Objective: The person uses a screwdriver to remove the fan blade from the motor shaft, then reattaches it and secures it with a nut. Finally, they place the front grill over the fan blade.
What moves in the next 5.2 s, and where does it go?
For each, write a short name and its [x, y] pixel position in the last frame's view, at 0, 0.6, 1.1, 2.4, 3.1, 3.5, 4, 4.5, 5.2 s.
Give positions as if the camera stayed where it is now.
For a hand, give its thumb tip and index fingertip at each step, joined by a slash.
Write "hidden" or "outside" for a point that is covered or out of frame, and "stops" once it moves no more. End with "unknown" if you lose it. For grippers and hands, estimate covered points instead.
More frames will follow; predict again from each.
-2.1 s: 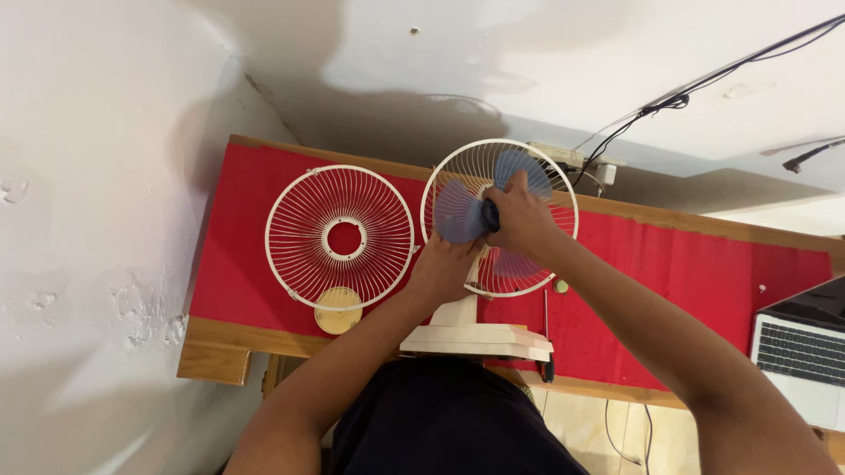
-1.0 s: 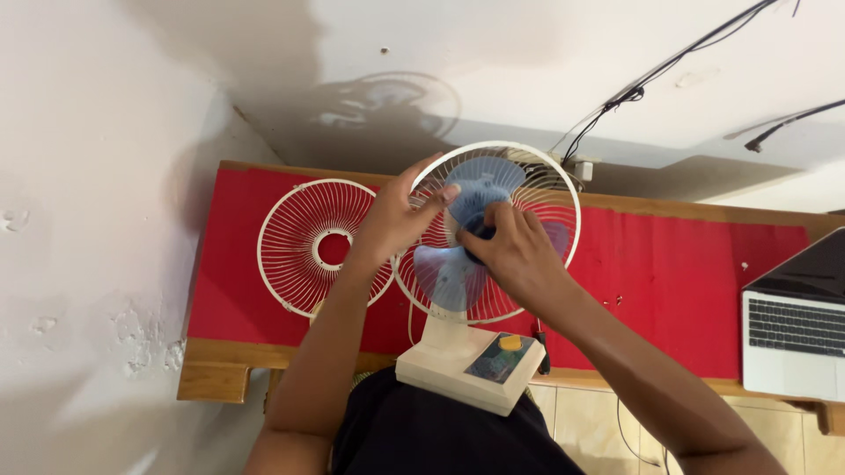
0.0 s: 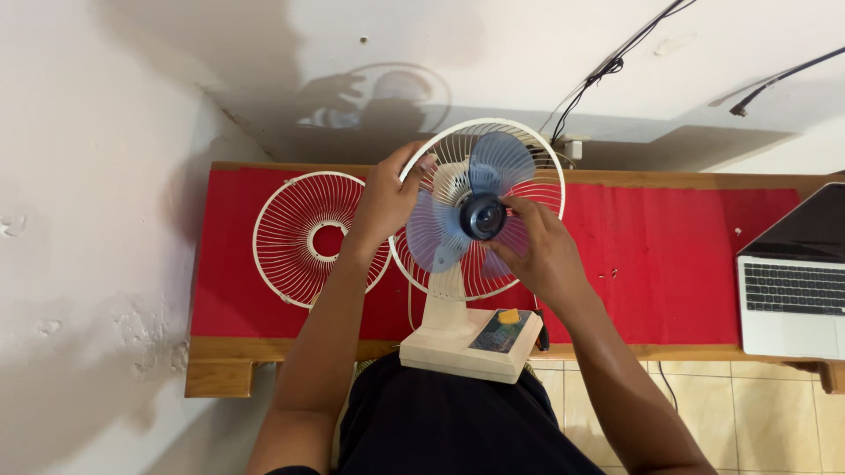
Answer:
cream desk fan body with rear grill: [459, 263] [448, 243] [443, 238] [435, 241] [435, 242] [435, 242] [431, 243] [434, 241] [439, 245]
translucent blue fan blade: [482, 216] [457, 194] [449, 190] [449, 192] [449, 192] [451, 193] [446, 194] [445, 193] [451, 198]
screwdriver with black and orange handle: [540, 325] [540, 325] [540, 325] [491, 190] [490, 190] [487, 188] [472, 185] [471, 184] [491, 161]
left hand: [434, 156]/[435, 150] [406, 142]/[411, 134] [405, 148]/[408, 144] [443, 191]/[394, 132] [444, 192]/[394, 131] [446, 193]/[395, 133] [445, 192]/[394, 134] [441, 193]/[389, 137] [448, 196]/[391, 143]
right hand: [486, 246]/[506, 196] [593, 238]/[592, 233] [542, 288]/[560, 290] [499, 195]/[492, 189] [499, 198]/[493, 192] [497, 193]/[491, 189] [488, 184]/[488, 190] [482, 190]/[483, 186] [465, 193]/[477, 195]

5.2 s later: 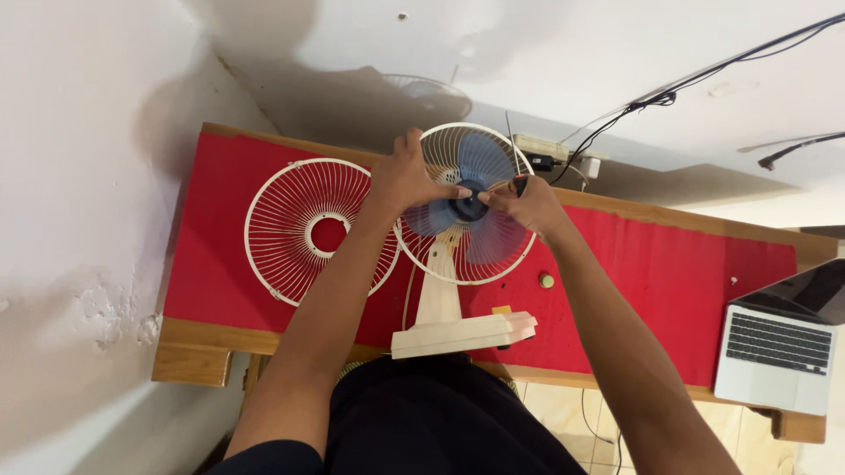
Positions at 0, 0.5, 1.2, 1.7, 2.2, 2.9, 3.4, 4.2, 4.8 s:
cream desk fan body with rear grill: [448, 247] [450, 244] [450, 247] [449, 249] [447, 245] [448, 248] [455, 279] [460, 285] [460, 284]
translucent blue fan blade: [469, 201] [471, 198] [471, 198] [469, 200] [468, 196] [470, 199] [480, 236] [485, 245] [486, 245]
screwdriver with black and orange handle: [516, 169] [511, 168] [603, 197] [515, 214] [513, 205] [532, 205] [585, 195] [616, 202] [616, 206]
left hand: [466, 198]/[414, 131] [472, 194]/[418, 129] [482, 241]/[452, 180] [488, 235]/[447, 182] [489, 230]/[447, 180] [489, 237]/[452, 187] [493, 282]/[464, 218] [508, 278]/[470, 233] [481, 252]/[430, 155]
right hand: [483, 198]/[494, 201] [484, 199]/[498, 198] [558, 215]/[583, 235] [523, 222]/[514, 210] [520, 216]/[514, 204] [544, 216]/[538, 203] [544, 221]/[560, 196] [567, 224]/[586, 218] [569, 223]/[587, 220]

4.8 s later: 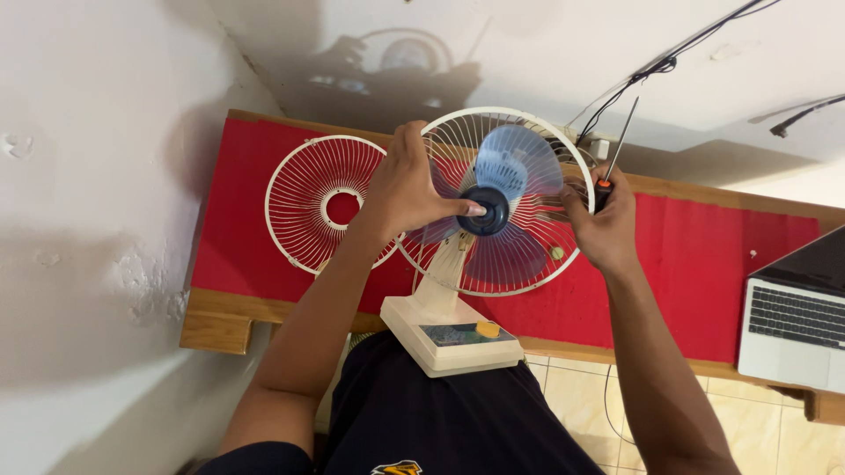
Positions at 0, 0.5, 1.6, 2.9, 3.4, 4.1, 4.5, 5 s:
translucent blue fan blade: [483, 211] [481, 219] [500, 212] [490, 212] [486, 214] [486, 212] [579, 189] [565, 219]
screwdriver with black and orange handle: [611, 169] [611, 175] [525, 212] [487, 213] [465, 211] [473, 195] [622, 129] [619, 191]
left hand: [479, 218]/[426, 126] [465, 186]/[425, 142] [471, 137]/[457, 128] unknown
right hand: [566, 189]/[584, 185] [570, 191]/[585, 189] [503, 239]/[529, 202] [490, 234]/[498, 207] [483, 243]/[478, 206] [465, 235]/[482, 189] [537, 208]/[562, 170] [569, 246]/[582, 204]

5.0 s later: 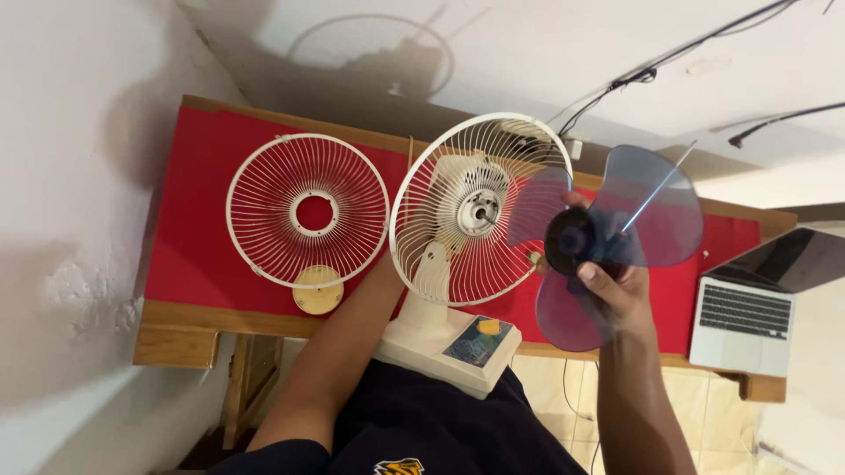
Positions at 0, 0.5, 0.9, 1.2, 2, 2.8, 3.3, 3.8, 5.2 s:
translucent blue fan blade: [581, 240] [543, 244] [511, 231] [503, 233] [497, 226] [498, 219] [499, 219] [497, 219] [802, 250]
screwdriver with black and orange handle: [636, 215] [608, 255] [559, 246] [544, 244] [522, 229] [518, 215] [524, 214] [523, 218] hidden
right hand: [586, 267]/[596, 225] [521, 269]/[585, 229] [489, 256]/[547, 212] [482, 257]/[534, 239] [477, 259]/[521, 222] [478, 247]/[520, 219] [480, 249]/[523, 220] [475, 247]/[517, 223] [670, 232]/[736, 205]

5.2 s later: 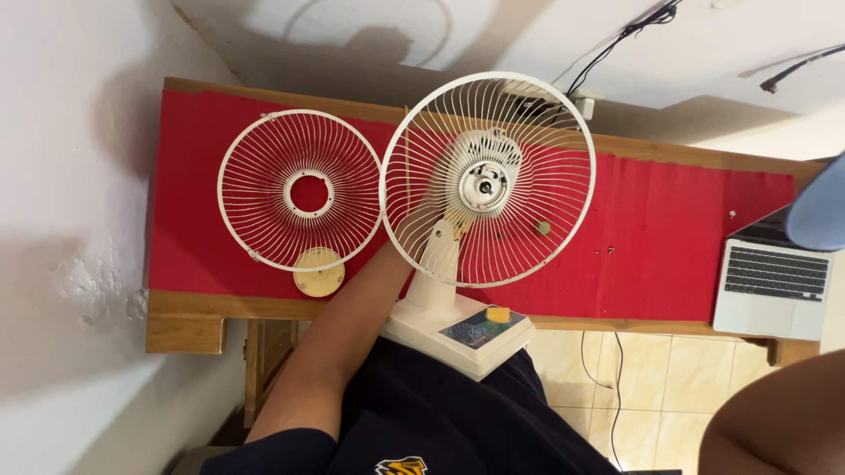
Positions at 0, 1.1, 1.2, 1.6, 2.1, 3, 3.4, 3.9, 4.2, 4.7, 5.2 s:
translucent blue fan blade: [821, 211] [495, 199] [525, 183] [533, 190] [497, 190] [493, 194] [494, 195] [494, 197] [493, 197] [492, 195] [481, 190]
screwdriver with black and orange handle: hidden [513, 207] [560, 193] [575, 188] [519, 189] [513, 197] [512, 200] [514, 201] [510, 201] [508, 198] [499, 189]
right hand: [673, 198]/[746, 164] [518, 228]/[529, 210] [546, 219]/[573, 198] [551, 222]/[578, 197] [518, 218]/[534, 193] [517, 224]/[532, 200] [514, 222]/[528, 198] [513, 227]/[527, 201] [513, 226]/[525, 201] [512, 225]/[523, 198] [499, 218]/[511, 195]

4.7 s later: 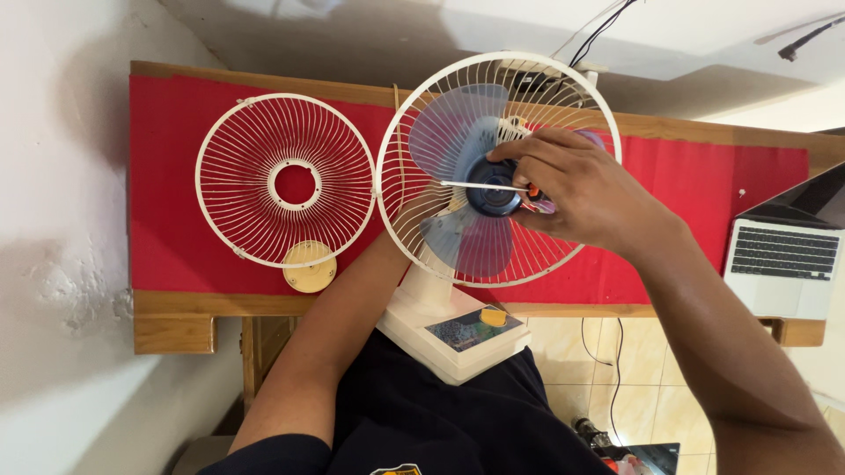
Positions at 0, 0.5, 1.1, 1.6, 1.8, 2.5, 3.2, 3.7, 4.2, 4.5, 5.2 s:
cream desk fan body with rear grill: hidden hidden hidden hidden hidden [450, 204] [456, 196] [453, 191] [451, 193] [453, 193] [457, 182]
translucent blue fan blade: [495, 186] [483, 179] [480, 162] [477, 153] [487, 150] [481, 149] [476, 146] [474, 144] [471, 148] [471, 149] [486, 143]
screwdriver with black and orange handle: [512, 189] [502, 177] [506, 155] [506, 142] [520, 146] [508, 143] [505, 146] [502, 150] [504, 154] [495, 152] [539, 144]
right hand: [516, 217]/[529, 189] [502, 208]/[515, 185] [496, 194]/[515, 172] [487, 187]/[511, 163] [494, 183]/[523, 163] [489, 177]/[514, 157] [471, 177]/[504, 153] [461, 173]/[498, 132] [459, 173]/[499, 146] [457, 174]/[496, 145] [485, 170]/[522, 152]

